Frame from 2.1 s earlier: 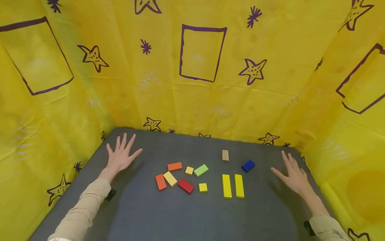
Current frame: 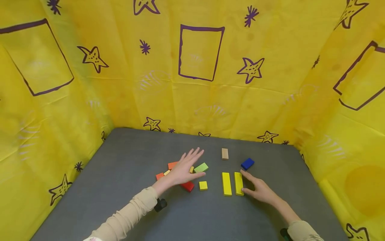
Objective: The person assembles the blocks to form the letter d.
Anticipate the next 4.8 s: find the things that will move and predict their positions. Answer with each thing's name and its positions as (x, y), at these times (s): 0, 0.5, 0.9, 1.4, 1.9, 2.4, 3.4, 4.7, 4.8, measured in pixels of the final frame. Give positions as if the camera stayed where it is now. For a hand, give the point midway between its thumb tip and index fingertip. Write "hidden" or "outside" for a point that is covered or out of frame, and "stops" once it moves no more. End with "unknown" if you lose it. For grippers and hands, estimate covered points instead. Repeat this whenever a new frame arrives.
long yellow block: (227, 184) (227, 184) (227, 184) (227, 184) (227, 184) (227, 183) (232, 191) (231, 202) (231, 202)
left hand: (202, 163) (218, 174) (224, 179) (226, 183) (225, 185) (225, 185) (230, 192) (229, 203) (229, 203)

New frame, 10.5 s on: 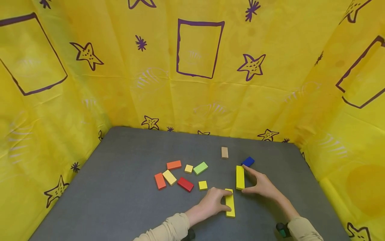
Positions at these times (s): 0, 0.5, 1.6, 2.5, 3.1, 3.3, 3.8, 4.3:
long yellow block: (240, 177) (235, 173) (229, 177) (228, 179) (228, 178) (228, 179) hidden hidden
left hand: (231, 205) (231, 205) (231, 205) (231, 205) (231, 205) (231, 204) (231, 195) (231, 197)
right hand: (241, 179) (236, 175) (229, 178) stops

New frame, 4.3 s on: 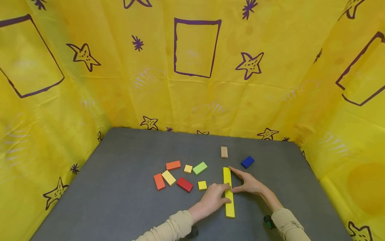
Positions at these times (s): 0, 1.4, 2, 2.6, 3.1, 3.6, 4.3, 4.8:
blue block: (247, 162) (247, 162) (247, 162) (247, 162) (246, 162) (246, 163) (248, 159) (244, 153)

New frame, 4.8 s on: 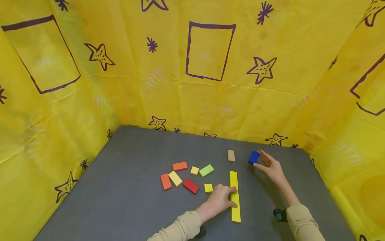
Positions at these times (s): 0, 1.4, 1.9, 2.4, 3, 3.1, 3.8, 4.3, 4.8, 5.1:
blue block: (254, 157) (236, 163) (234, 166) stops
right hand: (257, 158) (238, 163) (236, 166) stops

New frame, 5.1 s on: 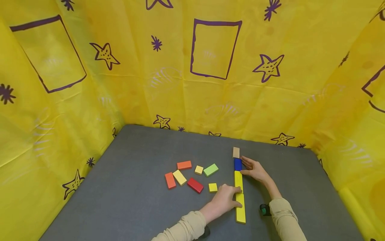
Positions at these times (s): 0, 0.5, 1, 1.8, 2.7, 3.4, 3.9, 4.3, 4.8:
plain wooden block: (236, 153) (236, 153) (236, 153) (237, 151) (238, 152) (240, 142) (240, 141) (239, 146) (237, 151)
right hand: (239, 165) (242, 155) (237, 152) (238, 151) (239, 151) (242, 141) (243, 141) (241, 146) (239, 150)

